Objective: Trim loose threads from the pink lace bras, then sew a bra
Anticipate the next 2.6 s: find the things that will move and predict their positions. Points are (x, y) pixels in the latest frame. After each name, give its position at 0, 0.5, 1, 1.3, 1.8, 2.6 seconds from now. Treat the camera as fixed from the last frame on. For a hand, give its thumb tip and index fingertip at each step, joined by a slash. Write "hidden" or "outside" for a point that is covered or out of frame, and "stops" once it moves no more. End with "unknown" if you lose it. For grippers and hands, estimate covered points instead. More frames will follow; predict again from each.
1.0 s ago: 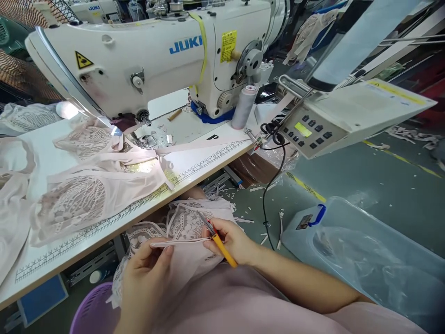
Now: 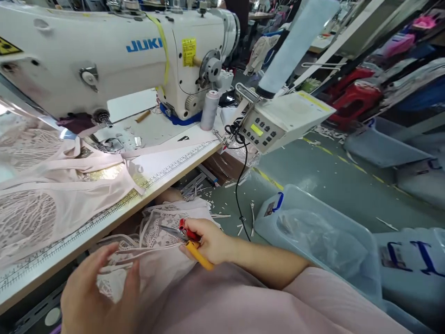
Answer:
orange and red scissors: (190, 242) (184, 244) (193, 239) (207, 242) (210, 242) (210, 238)
pink lace bra: (156, 260) (162, 254) (168, 258) (172, 253) (168, 252) (167, 252)
left hand: (145, 258)/(134, 245) (168, 245)/(167, 251) (173, 248)/(168, 255) (179, 241)/(176, 252) (175, 237)/(171, 251) (172, 236)/(170, 249)
right hand: (181, 254)/(192, 242) (174, 264)/(188, 243) (178, 267)/(188, 253) (200, 273)/(209, 247) (206, 270)/(217, 246) (203, 253)/(218, 243)

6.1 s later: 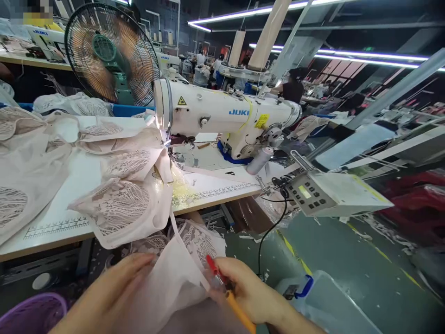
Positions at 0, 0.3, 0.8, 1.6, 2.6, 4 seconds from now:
orange and red scissors: (227, 292) (237, 283) (221, 235) (208, 224) (212, 241) (240, 259)
pink lace bra: (170, 278) (182, 272) (175, 267) (174, 265) (198, 260) (216, 257)
left hand: (152, 271)/(163, 254) (181, 241)/(185, 251) (179, 249)/(175, 264) (183, 251)/(181, 269) (189, 260)/(188, 253) (212, 240)/(200, 240)
right hand: (214, 298)/(225, 292) (218, 293)/(226, 287) (218, 256)/(222, 245) (207, 241)/(219, 220) (210, 256)/(212, 246) (228, 263)/(236, 260)

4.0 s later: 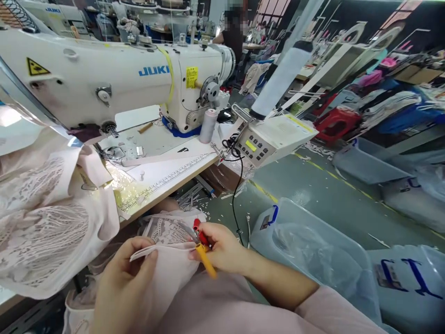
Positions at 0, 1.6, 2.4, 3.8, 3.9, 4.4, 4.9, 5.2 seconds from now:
orange and red scissors: (200, 246) hidden (193, 242) (202, 238) (202, 238) (203, 237) (202, 236) (201, 234)
pink lace bra: (167, 264) (170, 256) (165, 255) (164, 264) stops
left hand: (161, 247)/(151, 250) (173, 243)/(171, 251) (163, 249)/(157, 254) (163, 247)/(161, 258) stops

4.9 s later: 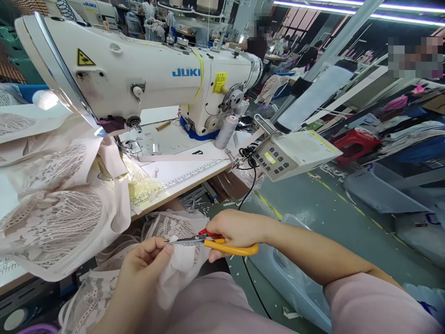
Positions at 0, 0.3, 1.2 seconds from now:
orange and red scissors: (212, 242) (211, 239) (203, 256)
pink lace bra: (177, 263) (176, 263) (175, 276)
left hand: (176, 245)/(170, 257) (175, 245)/(171, 256) (168, 256)/(155, 258)
right hand: (211, 255)/(223, 242) (205, 258)/(223, 238) (184, 273)/(212, 253)

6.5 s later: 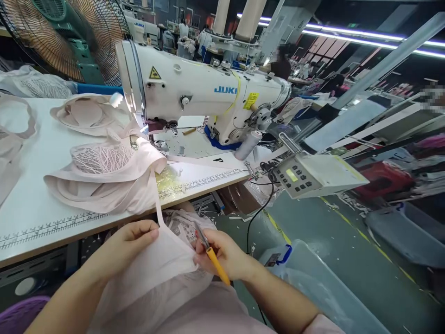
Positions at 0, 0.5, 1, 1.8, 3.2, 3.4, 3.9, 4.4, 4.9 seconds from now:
orange and red scissors: (211, 252) (209, 252) (193, 218) (188, 212) (203, 245) (206, 248) (226, 252) (233, 249) (219, 246)
pink lace bra: (153, 274) (160, 271) (156, 273) (152, 271) (170, 265) (170, 269) (186, 273) (195, 260) (204, 253)
left hand: (164, 230)/(160, 244) (162, 232)/(150, 248) (159, 238)/(152, 254) (155, 239)/(148, 252) (156, 241)/(143, 234) (157, 243)/(153, 240) (167, 245)/(159, 243) (171, 244)/(165, 242) (200, 250)/(204, 243)
right hand: (195, 263)/(206, 256) (198, 266)/(209, 249) (189, 239)/(202, 221) (186, 234)/(195, 214) (186, 260)/(198, 245) (189, 254)/(202, 248) (209, 263)/(219, 251) (219, 251)/(225, 251) (209, 246)/(224, 245)

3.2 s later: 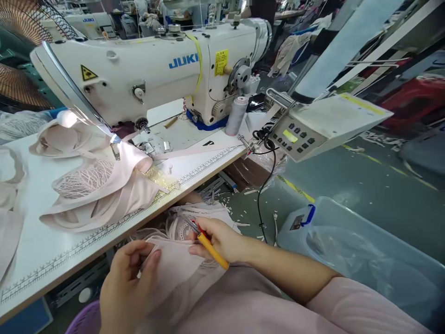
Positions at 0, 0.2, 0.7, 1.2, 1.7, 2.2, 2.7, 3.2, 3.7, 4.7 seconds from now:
orange and red scissors: (204, 240) (208, 243) (222, 247) (234, 237) (221, 236) (218, 240) (216, 242) (224, 228) (239, 241) (240, 243)
pink lace bra: (174, 269) (175, 273) (183, 278) (198, 258) (205, 248) (196, 249) (195, 255) (205, 251) stops
left hand: (156, 250)/(144, 245) (158, 251)/(156, 248) (159, 256)/(157, 252) (172, 248)/(168, 247) (201, 246)/(203, 239) (195, 231)/(190, 239) (190, 238)/(183, 240) (205, 236)/(199, 241) (205, 232)/(202, 245) (203, 232)/(199, 241)
right hand: (187, 261)/(200, 241) (190, 254)/(205, 243) (202, 265)/(217, 246) (218, 244)/(228, 241) (211, 240)/(227, 234) (202, 256)/(210, 236) (207, 251)/(224, 242) (218, 252)/(219, 239) (247, 278)/(245, 249) (236, 266)/(249, 247)

